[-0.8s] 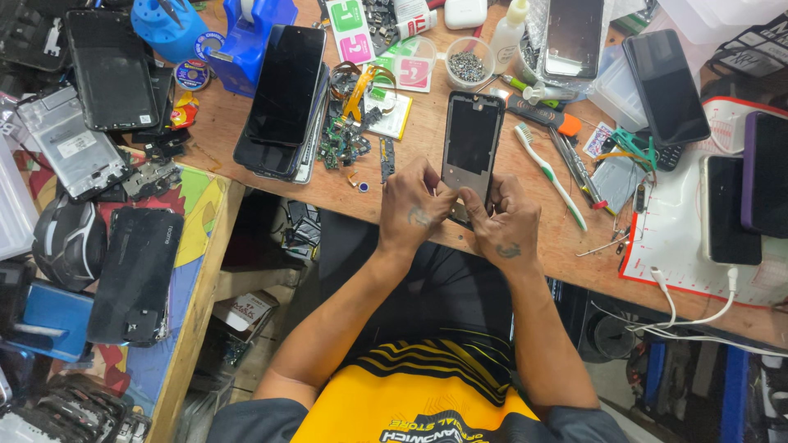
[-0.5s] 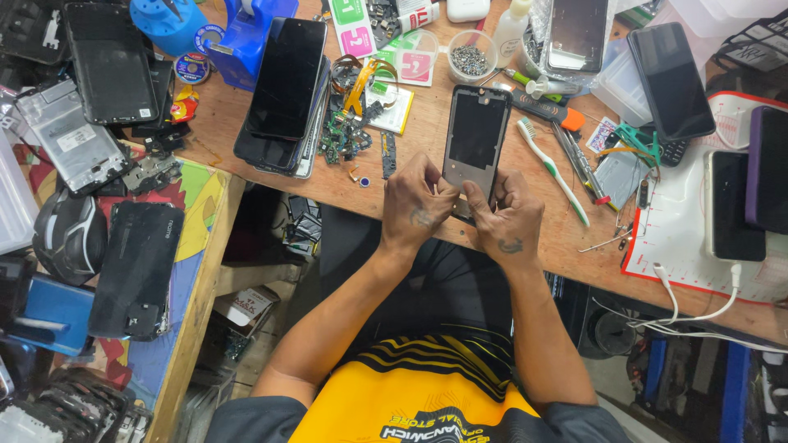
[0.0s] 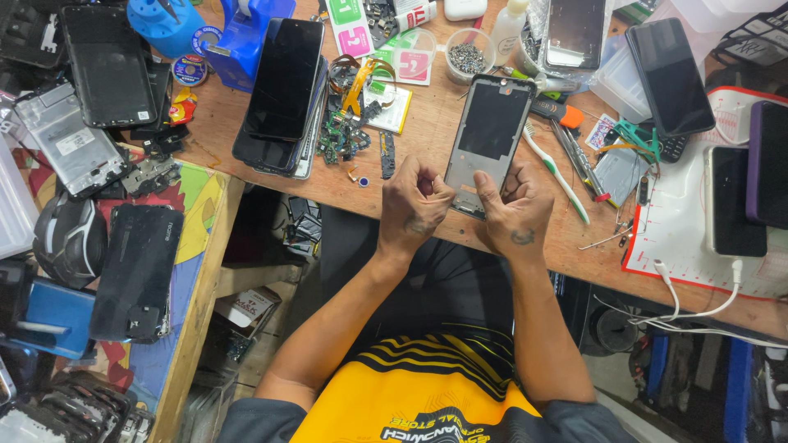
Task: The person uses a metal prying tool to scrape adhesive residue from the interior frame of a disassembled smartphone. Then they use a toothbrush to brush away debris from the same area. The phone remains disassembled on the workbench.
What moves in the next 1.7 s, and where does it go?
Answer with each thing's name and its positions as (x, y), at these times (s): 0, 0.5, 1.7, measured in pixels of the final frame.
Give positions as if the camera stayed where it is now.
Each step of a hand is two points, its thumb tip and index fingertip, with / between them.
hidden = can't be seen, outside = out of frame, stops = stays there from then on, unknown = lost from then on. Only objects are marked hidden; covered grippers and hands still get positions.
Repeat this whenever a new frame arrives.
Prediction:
disassembled smartphone frame: (488, 144) (493, 147) (476, 166)
left hand: (444, 179)/(432, 181) (456, 181)/(450, 180) (446, 167)/(441, 182)
right hand: (480, 173)/(491, 177) (491, 169)/(494, 156) (489, 187)/(483, 179)

